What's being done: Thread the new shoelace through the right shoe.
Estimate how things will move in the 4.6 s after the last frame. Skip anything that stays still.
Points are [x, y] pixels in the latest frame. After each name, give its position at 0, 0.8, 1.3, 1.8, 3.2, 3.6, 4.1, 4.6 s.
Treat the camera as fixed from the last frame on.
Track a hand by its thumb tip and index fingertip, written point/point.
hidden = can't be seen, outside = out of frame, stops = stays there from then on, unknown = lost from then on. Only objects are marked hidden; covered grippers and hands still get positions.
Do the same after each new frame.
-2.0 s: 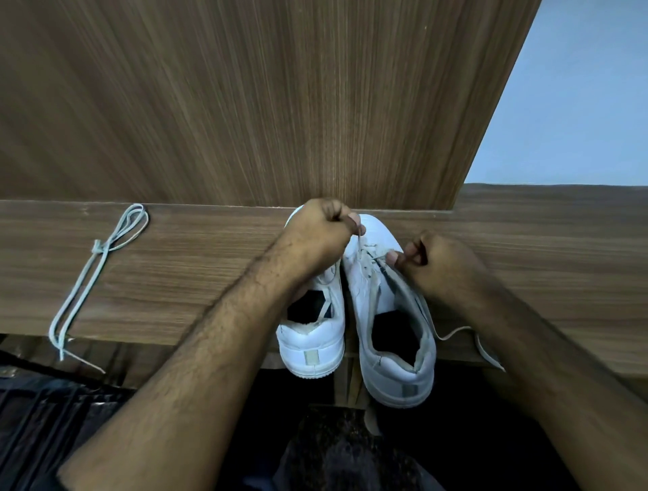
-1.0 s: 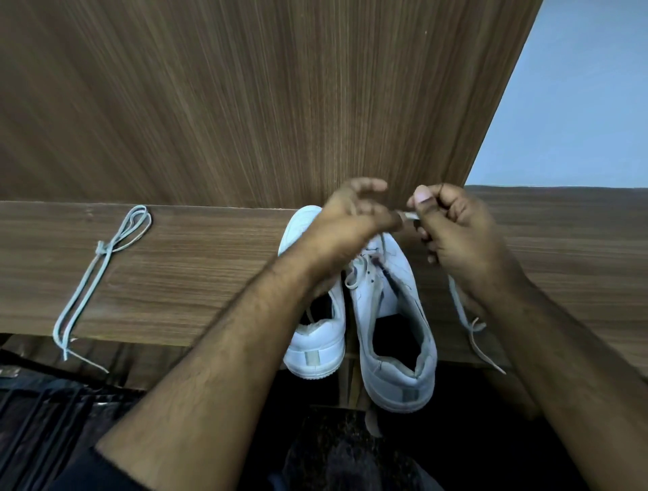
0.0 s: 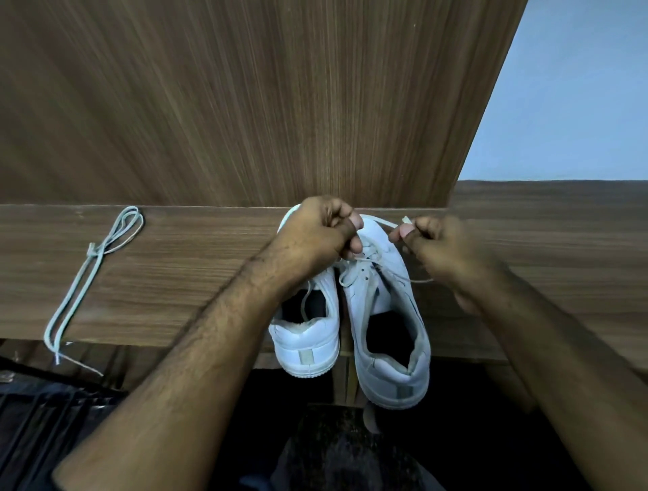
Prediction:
white shoelace: [380, 221] [401, 234] [387, 221] [377, 236] [377, 260] [337, 225] [391, 241] [369, 251]
left hand: [352, 223]/[357, 230] [385, 220]/[376, 248] [375, 237]/[365, 254] [380, 247]/[363, 238] [356, 261]/[360, 273] [309, 208]/[319, 203] [350, 249]/[344, 266] [350, 260]/[349, 261]
right hand: [403, 222]/[390, 240] [434, 193]/[418, 199] [391, 237]/[422, 223] [393, 228]/[388, 233] [370, 264]/[371, 267] [391, 220]/[404, 259] [421, 175]/[403, 214] [372, 240]/[366, 230]

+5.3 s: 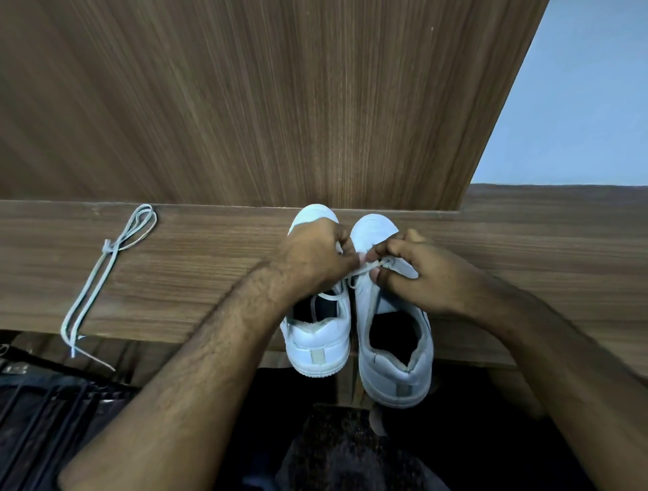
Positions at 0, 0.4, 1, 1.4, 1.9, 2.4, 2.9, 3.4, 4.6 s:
white shoelace: [367, 267] [359, 266] [382, 264] [374, 242] [388, 171] [385, 205] [358, 245] [364, 227] [382, 249]
left hand: [366, 254]/[351, 262] [338, 258]/[336, 251] [368, 258]/[349, 251] [390, 202]/[396, 224] [342, 122]/[354, 119] [420, 217]/[399, 249] [361, 182]/[359, 192] [382, 230]/[368, 250] [390, 254]/[362, 265]
right hand: [368, 274]/[364, 262] [382, 280]/[364, 258] [388, 269]/[371, 259] [399, 230]/[379, 242] [428, 174]/[423, 212] [405, 197]/[400, 241] [402, 240]/[405, 251] [397, 243]/[390, 246] [397, 253]/[392, 269]

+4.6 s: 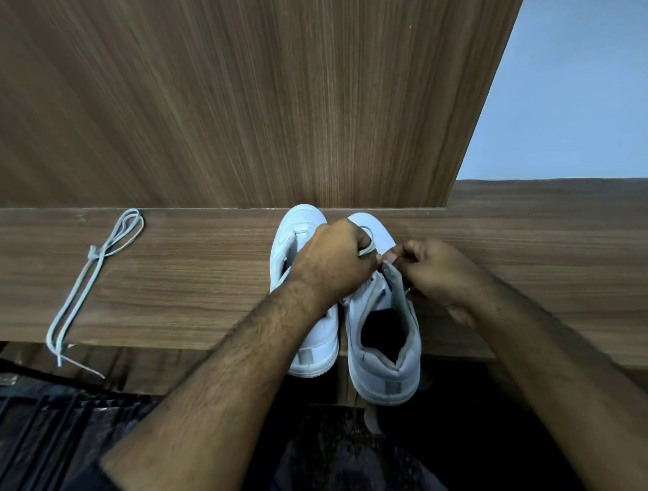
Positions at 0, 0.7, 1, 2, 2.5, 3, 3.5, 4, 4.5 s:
white shoelace: [369, 248] [361, 262] [400, 225] [367, 258] [386, 261] [429, 303] [415, 210] [391, 206] [432, 196]
left hand: [376, 252]/[348, 264] [354, 161]/[374, 177] [371, 218]/[372, 178] [343, 253]/[367, 229] [359, 249]/[358, 245] [346, 265]/[345, 251] [387, 222]/[389, 209] [373, 170]/[347, 159] [445, 261]/[437, 264]
right hand: [383, 252]/[379, 268] [386, 253]/[410, 272] [429, 174]/[414, 203] [384, 260]/[392, 274] [396, 226]/[405, 236] [396, 264]/[407, 281] [430, 167]/[422, 219] [408, 199]/[402, 218] [456, 167]/[452, 165]

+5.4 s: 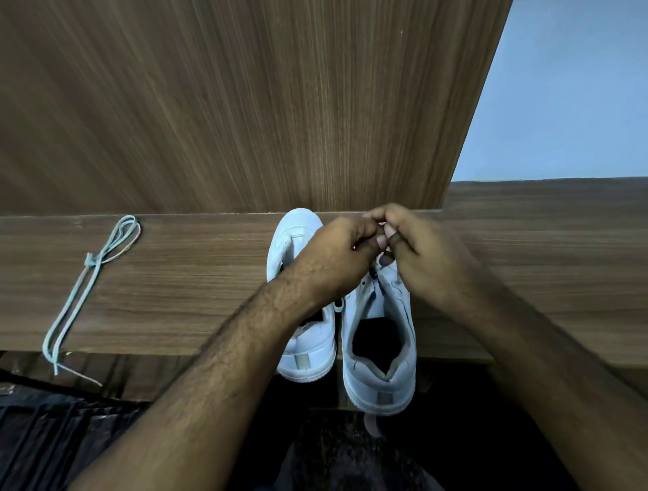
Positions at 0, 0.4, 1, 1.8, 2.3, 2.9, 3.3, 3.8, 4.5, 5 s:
white sneaker: [378, 318] [378, 318] [378, 318] [380, 311] [389, 313] stops
white shoelace: [380, 253] [372, 258] [368, 251] [370, 261] [375, 257] [368, 266] [375, 265] [364, 260] [363, 264] [380, 254]
left hand: [381, 240]/[385, 260] [365, 242]/[368, 246] [366, 226]/[367, 229] [341, 278]/[348, 275] [352, 279]/[363, 274] [349, 275]/[364, 272] [356, 265]/[365, 276] [348, 268]/[353, 275] [358, 271]/[350, 284] [359, 271]/[339, 278]
right hand: [382, 228]/[360, 222] [386, 242]/[383, 250] [373, 222]/[381, 236] [378, 252]/[383, 247] [377, 252]/[366, 253] [375, 266]/[374, 269] [364, 265]/[378, 265] [363, 261]/[386, 265] [368, 243]/[382, 261] [395, 189]/[394, 228]

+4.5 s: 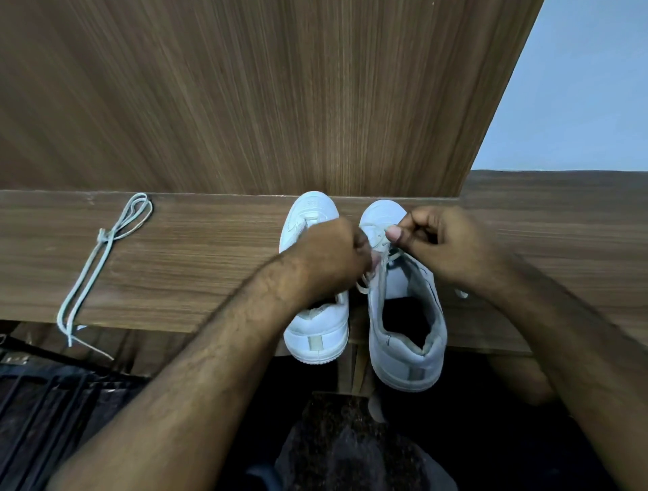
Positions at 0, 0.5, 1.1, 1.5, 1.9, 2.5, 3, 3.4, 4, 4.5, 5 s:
white shoelace: [381, 248] [400, 238] [362, 259] [366, 251] [362, 267] [383, 253] [357, 292] [385, 216] [367, 205] [361, 197] [366, 212]
left hand: [375, 255]/[366, 268] [376, 255]/[355, 262] [351, 208]/[341, 227] [352, 238]/[336, 257] [345, 275]/[327, 260] [372, 252]/[371, 249] [389, 194]/[377, 236] [373, 143]/[391, 135] [415, 200]/[397, 231] [389, 197]/[388, 203] [380, 221]/[383, 233]
right hand: [387, 227]/[399, 246] [421, 170]/[417, 211] [368, 270]/[370, 254] [375, 271]/[368, 253] [381, 271]/[373, 259] [379, 269]/[374, 262] [373, 250]/[380, 262] [404, 186]/[367, 219] [403, 183]/[388, 222] [400, 212]/[393, 210] [410, 228]/[418, 245]

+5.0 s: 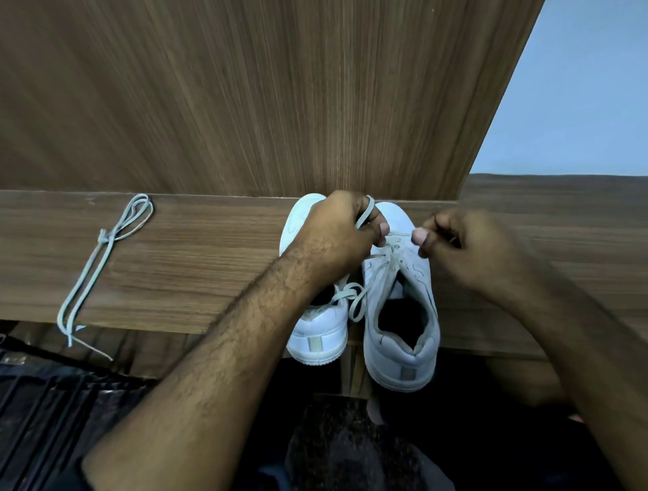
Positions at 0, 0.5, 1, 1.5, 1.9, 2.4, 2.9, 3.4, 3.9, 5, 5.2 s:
white sneaker: [400, 298] [402, 298] [402, 298] [404, 298] [402, 298] [402, 298] [403, 298] [407, 297] [404, 297] [414, 308] [414, 308]
white shoelace: [367, 215] [381, 230] [388, 232] [410, 240] [410, 252] [392, 207] [405, 223] [437, 253] [407, 250] [460, 205] [459, 203]
left hand: [380, 224]/[383, 235] [394, 241]/[389, 250] [389, 242]/[384, 252] [404, 247]/[397, 260] [406, 166]/[406, 207] [363, 130]/[398, 144] [392, 158]/[409, 191] [417, 201]/[422, 238] [395, 267]/[375, 276] [495, 250]/[482, 266] [471, 209]/[463, 252]
right hand: [410, 231]/[417, 247] [415, 261]/[415, 268] [417, 257]/[416, 269] [420, 247]/[415, 271] [431, 225]/[431, 238] [419, 245]/[431, 271] [425, 227]/[437, 241] [447, 181]/[446, 207] [427, 218]/[420, 237] [468, 160]/[447, 174] [473, 173]/[449, 175]

